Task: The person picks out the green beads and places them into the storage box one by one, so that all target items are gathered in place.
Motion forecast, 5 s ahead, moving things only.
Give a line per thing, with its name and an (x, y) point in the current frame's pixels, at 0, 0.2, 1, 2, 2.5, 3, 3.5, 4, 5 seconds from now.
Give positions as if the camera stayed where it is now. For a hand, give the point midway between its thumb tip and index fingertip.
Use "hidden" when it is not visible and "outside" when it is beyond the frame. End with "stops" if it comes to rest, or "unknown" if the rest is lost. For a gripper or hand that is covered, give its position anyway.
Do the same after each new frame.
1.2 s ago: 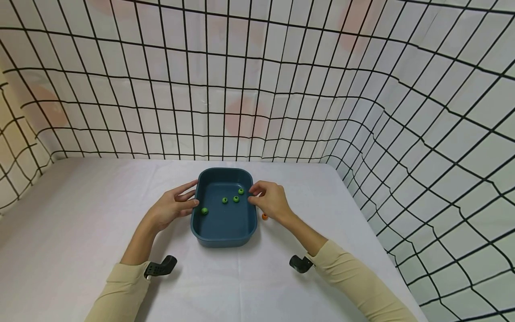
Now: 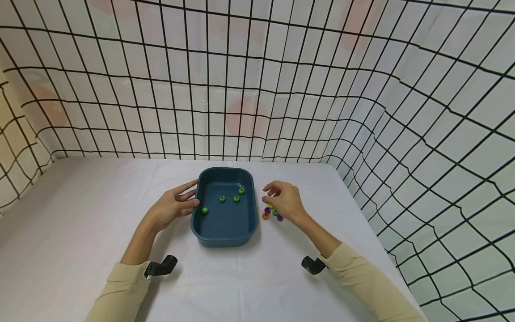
green bead: hidden hidden (281, 211) (282, 210) (282, 211) (282, 206) (274, 197) (265, 189) (251, 192)
right hand: (267, 195) (273, 197) (286, 207) (285, 212) (284, 212) (284, 206) (277, 197) (267, 191) (254, 193)

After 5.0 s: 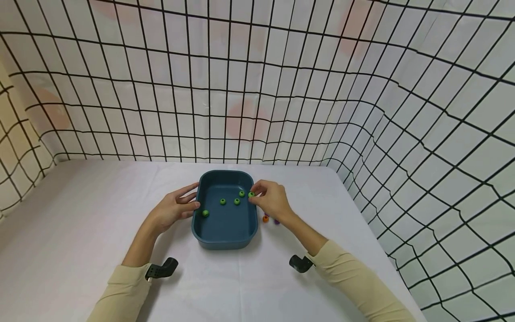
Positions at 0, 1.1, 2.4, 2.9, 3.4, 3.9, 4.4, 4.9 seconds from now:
green bead: (251, 194) (250, 196) (250, 200) (218, 196) stops
right hand: (254, 196) (253, 198) (253, 198) (253, 198) (254, 197) (258, 196) (267, 197) (276, 204)

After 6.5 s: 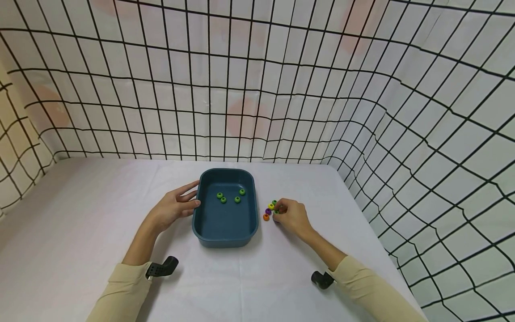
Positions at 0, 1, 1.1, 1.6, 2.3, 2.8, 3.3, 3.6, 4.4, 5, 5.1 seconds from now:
green bead: (277, 211) (276, 206) (274, 204) (267, 194) (253, 189) (248, 194) (250, 194) (250, 194) (210, 206) stops
right hand: (278, 213) (277, 207) (276, 204) (269, 195) (256, 190) (251, 195) stops

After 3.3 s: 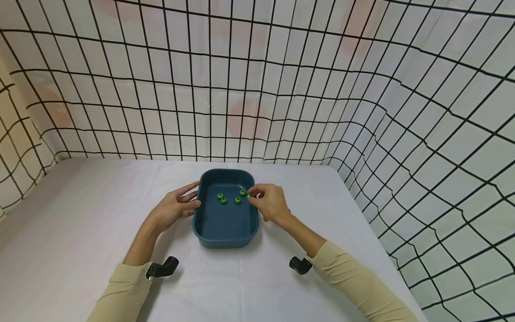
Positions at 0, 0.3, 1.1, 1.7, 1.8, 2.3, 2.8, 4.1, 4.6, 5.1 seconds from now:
green bead: (250, 196) (251, 196) (210, 208) stops
right hand: (252, 196) (252, 196) (252, 196) (253, 195) (253, 195) (265, 193) (274, 196) (285, 206) stops

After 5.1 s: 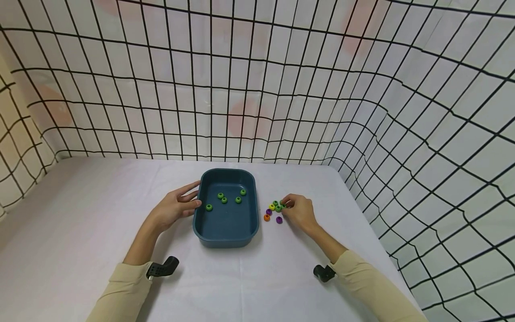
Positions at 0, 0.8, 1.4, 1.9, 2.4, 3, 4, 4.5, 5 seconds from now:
green bead: (283, 204) (279, 196) (264, 188) (256, 189) (252, 193) (251, 193) (215, 198) stops
right hand: (285, 207) (281, 196) (266, 189) (257, 190) stops

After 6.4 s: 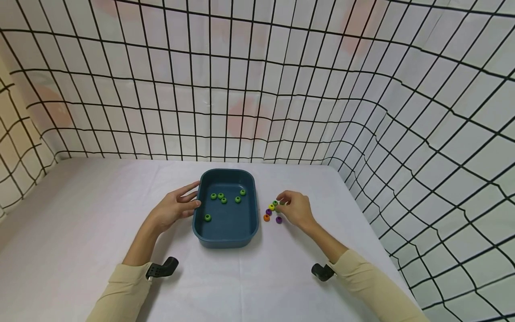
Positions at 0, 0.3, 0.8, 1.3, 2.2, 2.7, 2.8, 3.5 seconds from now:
green bead: (278, 208) (278, 208) (279, 207) (279, 208) (272, 198) (262, 190) (260, 190) (251, 192)
right hand: (280, 203) (281, 205) (281, 208) (280, 209) (275, 198) (265, 190) (263, 189) (255, 192)

